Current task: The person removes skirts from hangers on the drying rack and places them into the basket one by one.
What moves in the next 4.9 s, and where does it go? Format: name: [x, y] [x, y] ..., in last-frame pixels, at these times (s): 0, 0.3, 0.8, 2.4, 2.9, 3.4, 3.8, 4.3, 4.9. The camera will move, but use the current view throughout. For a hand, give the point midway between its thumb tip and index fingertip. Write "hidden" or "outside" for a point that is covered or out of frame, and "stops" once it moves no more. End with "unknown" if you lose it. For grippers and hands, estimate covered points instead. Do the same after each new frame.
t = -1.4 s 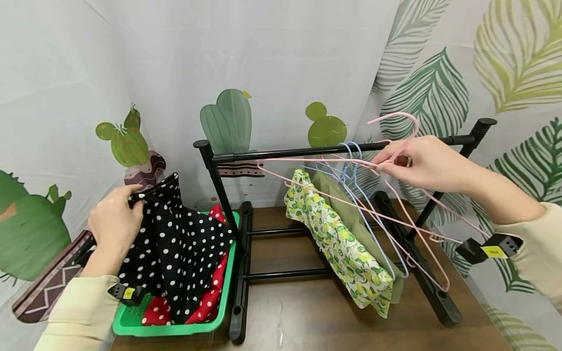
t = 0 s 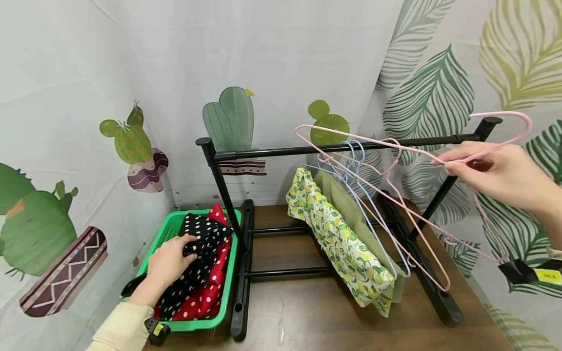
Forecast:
black polka-dot skirt: [193, 255] [194, 249] [187, 253] [184, 255] [184, 255] [182, 258] [182, 261] stops
pink wire hanger: [427, 185] [439, 186] [453, 187] hidden [484, 207] [482, 218] [480, 228] [477, 237] [466, 233]
left hand: [197, 248] [202, 257] [205, 270] [209, 268] [215, 262] [226, 256] [235, 252] [241, 251] [245, 253]
right hand: [448, 165] [461, 165] [477, 167] unknown

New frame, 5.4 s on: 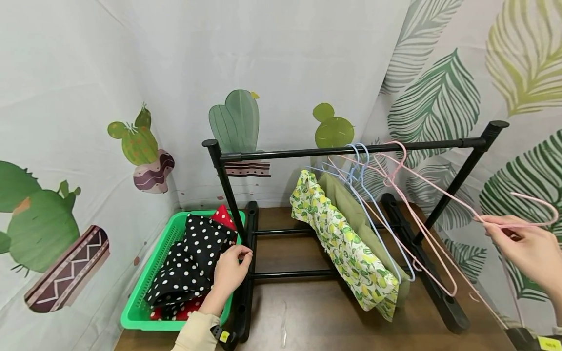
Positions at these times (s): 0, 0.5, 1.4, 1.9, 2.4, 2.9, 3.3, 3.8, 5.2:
pink wire hanger: [460, 230] [451, 220] [434, 205] [424, 197] [415, 193] [410, 192] stops
left hand: [252, 255] [257, 256] [266, 256] [274, 255] [279, 253] [282, 250] [284, 246] [285, 246] [282, 250]
right hand: [485, 223] [470, 210] [438, 190] [427, 183] [426, 182] [419, 183] [410, 182] [411, 183] [419, 178]

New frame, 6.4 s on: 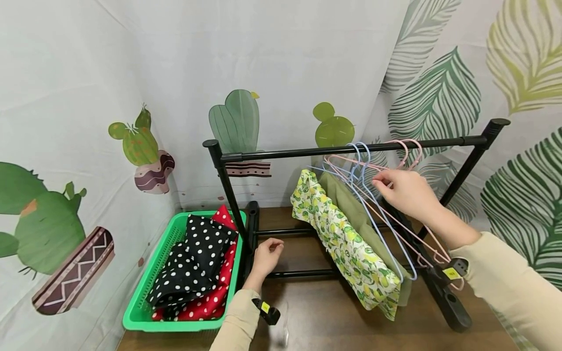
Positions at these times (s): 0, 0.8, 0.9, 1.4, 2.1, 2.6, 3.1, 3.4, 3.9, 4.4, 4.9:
blue wire hanger: [356, 200] [356, 200] [356, 200] [354, 200] [344, 200] [342, 200] [341, 199] [342, 199] [340, 197] [337, 196] [334, 193]
left hand: [285, 245] [288, 242] [288, 241] [289, 244] [292, 246] [291, 246] [293, 247] [293, 246] [294, 245] [296, 243] [296, 240]
right hand: [376, 182] [357, 180] [356, 180] [353, 181] [345, 187] [341, 186] [338, 182] [336, 182] [335, 178] [331, 177] [328, 175]

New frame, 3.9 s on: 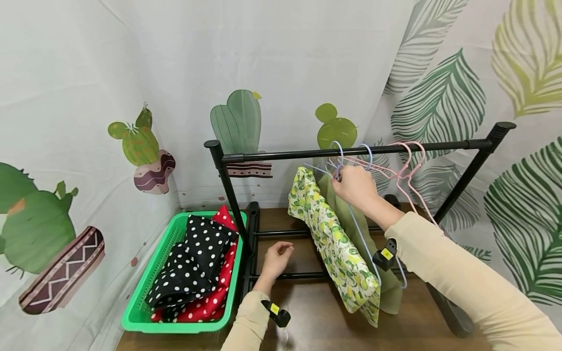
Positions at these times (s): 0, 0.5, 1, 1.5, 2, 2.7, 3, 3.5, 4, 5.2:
blue wire hanger: [342, 199] [339, 198] [336, 196] [334, 194] [330, 194] [331, 195] [332, 195] stops
left hand: [295, 247] [296, 245] [296, 241] [297, 239] [302, 237] [308, 236] [307, 239] [302, 240] [294, 238] [273, 228]
right hand: [336, 180] [333, 179] [330, 177] [328, 174] [323, 175] [324, 176] [325, 176] stops

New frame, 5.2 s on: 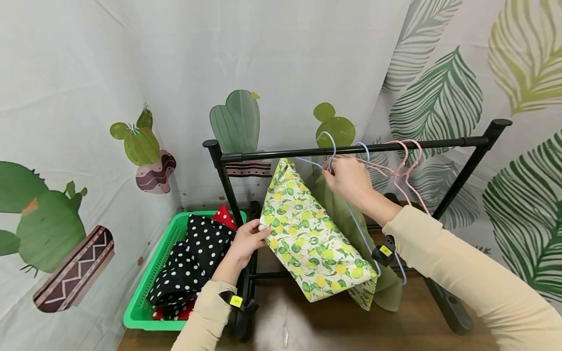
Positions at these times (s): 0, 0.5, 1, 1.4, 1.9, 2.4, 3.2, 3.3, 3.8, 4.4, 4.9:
lemon-print skirt: [312, 239] [307, 238] [303, 236] [300, 234] [294, 230] [290, 225] [279, 218] [279, 217] [274, 214] [269, 213] [268, 215]
left hand: [273, 227] [268, 224] [261, 219] [258, 213] [251, 208] [241, 204] [223, 198] [221, 197] [214, 192] [209, 190] [203, 193]

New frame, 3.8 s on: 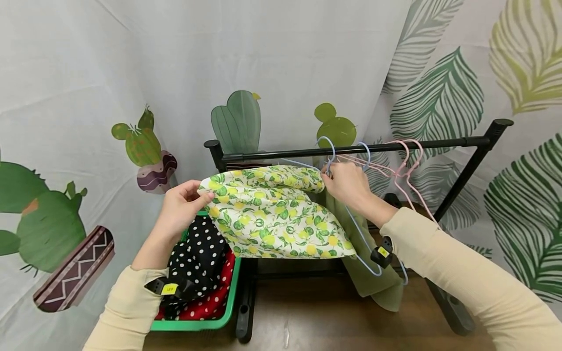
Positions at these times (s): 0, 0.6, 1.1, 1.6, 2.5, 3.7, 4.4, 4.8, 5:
lemon-print skirt: [275, 214] [270, 213] [269, 215] [271, 215] [262, 217] [192, 222] [163, 211] [169, 217] [174, 220]
left hand: [215, 192] [210, 190] [204, 193] [203, 186] [194, 181] [145, 172] [103, 165] [115, 168] [123, 171]

